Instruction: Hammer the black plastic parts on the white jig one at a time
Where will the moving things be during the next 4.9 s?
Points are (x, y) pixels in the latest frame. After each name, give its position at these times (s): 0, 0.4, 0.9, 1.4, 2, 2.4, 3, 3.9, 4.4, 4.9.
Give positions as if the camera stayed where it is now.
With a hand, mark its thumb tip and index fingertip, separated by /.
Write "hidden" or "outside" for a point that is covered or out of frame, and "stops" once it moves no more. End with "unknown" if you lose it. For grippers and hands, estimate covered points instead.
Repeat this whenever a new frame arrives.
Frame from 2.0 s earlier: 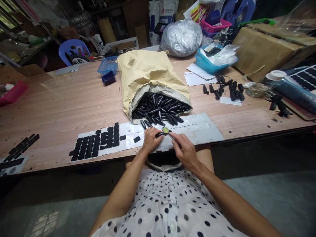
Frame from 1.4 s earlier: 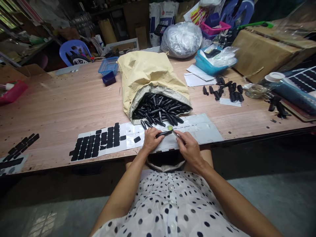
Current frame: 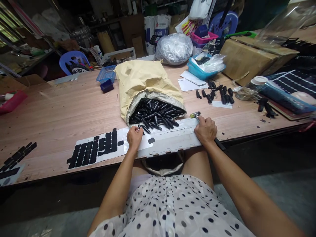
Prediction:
small hammer with yellow tip: (198, 119) (198, 118) (200, 119) (170, 137) (172, 138) (201, 119) (201, 120) (200, 120) (202, 119) (169, 139)
black plastic part: (138, 128) (148, 133) (159, 138) (161, 138) (161, 139) (161, 139) hidden hidden hidden hidden
black plastic part: (146, 129) (146, 129) (146, 129) (146, 129) (146, 129) (146, 129) (146, 129) (161, 137) stops
left hand: (141, 129)/(140, 130) (148, 135)/(148, 133) (159, 140)/(160, 138) (162, 141)/(162, 138) (162, 140)/(162, 138) (162, 141)/(162, 139) (170, 161)/(170, 156) (159, 139)/(160, 137) (161, 139)/(161, 137) (162, 139)/(163, 137)
right hand: (198, 123)/(197, 118) (199, 123)/(197, 118) (199, 123)/(197, 118) (171, 141)/(165, 135) (175, 141)/(169, 135) (202, 123)/(198, 118) (202, 124)/(200, 118) (200, 123)/(199, 118) (202, 122)/(200, 118) (171, 142)/(165, 137)

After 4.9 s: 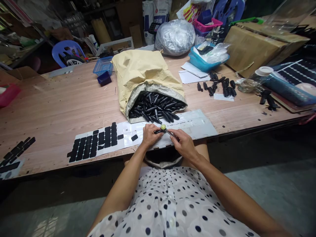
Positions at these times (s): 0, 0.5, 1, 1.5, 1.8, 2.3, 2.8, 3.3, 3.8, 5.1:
small hammer with yellow tip: (169, 132) (172, 131) (197, 114) (195, 113) (195, 113) (194, 113) (194, 113) (178, 124) (167, 131) (198, 112)
black plastic part: (160, 131) (161, 131) (161, 131) (166, 143) hidden hidden hidden hidden hidden hidden
black plastic part: hidden hidden hidden hidden hidden (143, 116) (161, 131) (162, 131) (160, 131) hidden
left hand: (162, 133)/(163, 131) (162, 133)/(163, 130) (162, 134)/(162, 131) (166, 146)/(166, 142) (167, 148)/(166, 143) (144, 117)/(143, 121) (159, 133)/(159, 131) (160, 134)/(160, 131) (160, 134)/(160, 132) (169, 155)/(167, 148)
right hand: (171, 136)/(165, 131) (174, 135)/(168, 130) (198, 117)/(194, 112) (196, 116)/(195, 111) (196, 117)/(195, 112) (194, 117)/(193, 111) (195, 116)/(194, 111) (180, 128)/(175, 122) (171, 135)/(164, 129) (198, 115)/(196, 110)

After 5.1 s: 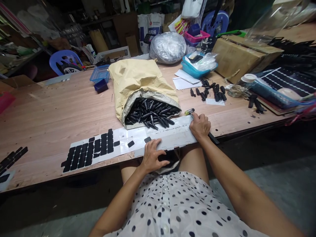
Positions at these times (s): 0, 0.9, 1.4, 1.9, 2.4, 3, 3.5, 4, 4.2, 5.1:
small hammer with yellow tip: (193, 116) (192, 115) (195, 115) (165, 136) (165, 135) (192, 117) (191, 116) stops
black plastic part: hidden (155, 135) (156, 137) (156, 137) (157, 136) (157, 137) (163, 152) hidden hidden hidden
black plastic part: hidden (152, 126) (152, 126) (152, 126) (152, 126) (152, 126) (152, 126) (152, 126) (153, 127) (158, 134)
left hand: (167, 160)/(164, 153) (154, 137)/(153, 136) (156, 139)/(156, 137) (156, 139)/(157, 137) (157, 139)/(157, 137) (157, 139)/(157, 137) (162, 153)/(162, 150) (161, 151)/(162, 146) (151, 131)/(154, 126) (158, 137)/(157, 132)
right hand: (193, 119)/(191, 114) (192, 119)/(191, 114) (194, 119)/(192, 114) (166, 139)/(161, 134) (168, 139)/(162, 134) (193, 120)/(189, 116) stops

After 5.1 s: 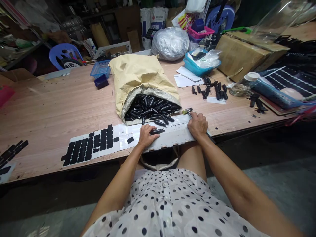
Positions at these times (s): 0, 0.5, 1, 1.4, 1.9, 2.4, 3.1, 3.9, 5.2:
small hammer with yellow tip: (190, 115) (167, 130) (165, 130) (180, 121) (195, 115) (195, 115) (193, 115) (171, 130) (195, 115)
black plastic part: (157, 132) (159, 132) (158, 131) (159, 133) (159, 134) (162, 149) hidden hidden hidden
black plastic part: (143, 121) (143, 121) (143, 121) (143, 121) (143, 121) (143, 121) (140, 130) (157, 133) (157, 134)
left hand: (157, 134)/(157, 130) (157, 134)/(158, 132) (158, 134)/(158, 132) (158, 135)/(158, 133) (158, 136)/(158, 134) (163, 148)/(162, 144) (141, 132)/(140, 132) (158, 135)/(158, 133) (160, 137)/(159, 135)
right hand: (192, 119)/(190, 114) (169, 133)/(164, 127) (167, 135)/(161, 129) (181, 125)/(176, 118) (195, 120)/(194, 114) (194, 119)/(194, 114) (193, 119)/(193, 113) (172, 132)/(168, 127) (196, 119)/(193, 115)

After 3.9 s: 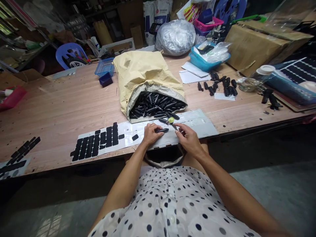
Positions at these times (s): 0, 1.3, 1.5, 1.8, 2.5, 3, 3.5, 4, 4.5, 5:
small hammer with yellow tip: (176, 128) (201, 113) (200, 113) (200, 113) (200, 112) (175, 129) (169, 134) (190, 119) (206, 112) (204, 112)
black plastic part: (162, 130) (163, 132) (166, 149) hidden hidden hidden hidden hidden hidden hidden
black plastic part: (163, 121) (163, 121) (163, 121) (163, 121) (163, 131) (162, 131) (162, 131) (163, 131) (167, 139) hidden
left hand: (162, 133)/(163, 130) (164, 135)/(164, 133) (167, 151)/(167, 147) (166, 143)/(167, 137) (161, 133)/(161, 131) (163, 133)/(163, 130) (162, 133)/(163, 131) (164, 133)/(164, 130) (166, 142)/(166, 139) (168, 153)/(168, 151)
right hand: (177, 130)/(173, 124) (201, 117)/(199, 112) (200, 116)/(199, 112) (200, 117)/(199, 112) (199, 116)/(199, 111) (177, 131)/(173, 125) (171, 137)/(164, 131) (191, 123)/(187, 116) (205, 116)/(204, 111) (203, 117)/(204, 111)

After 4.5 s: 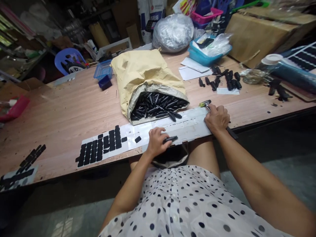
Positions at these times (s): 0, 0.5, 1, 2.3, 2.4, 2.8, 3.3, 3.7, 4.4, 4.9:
small hammer with yellow tip: (208, 109) (207, 108) (206, 109) (206, 109) (205, 109) (207, 108) (179, 124) (168, 131) (205, 110) (203, 109)
black plastic part: hidden hidden hidden hidden (147, 111) (164, 129) (165, 129) (162, 129) (165, 130) (167, 134)
left hand: (169, 141)/(168, 138) (171, 152)/(172, 150) (170, 151)/(171, 151) (149, 112)/(150, 110) (150, 113)/(150, 111) (164, 132)/(164, 129) (166, 131)/(165, 129) (166, 131)/(165, 130) (166, 132)/(165, 130) (169, 137)/(168, 135)
right hand: (207, 113)/(206, 107) (206, 113)/(206, 107) (201, 119)/(202, 109) (206, 113)/(206, 107) (205, 113)/(206, 107) (207, 113)/(206, 107) (181, 128)/(176, 121) (172, 133)/(165, 128) (204, 113)/(200, 108) (203, 113)/(202, 108)

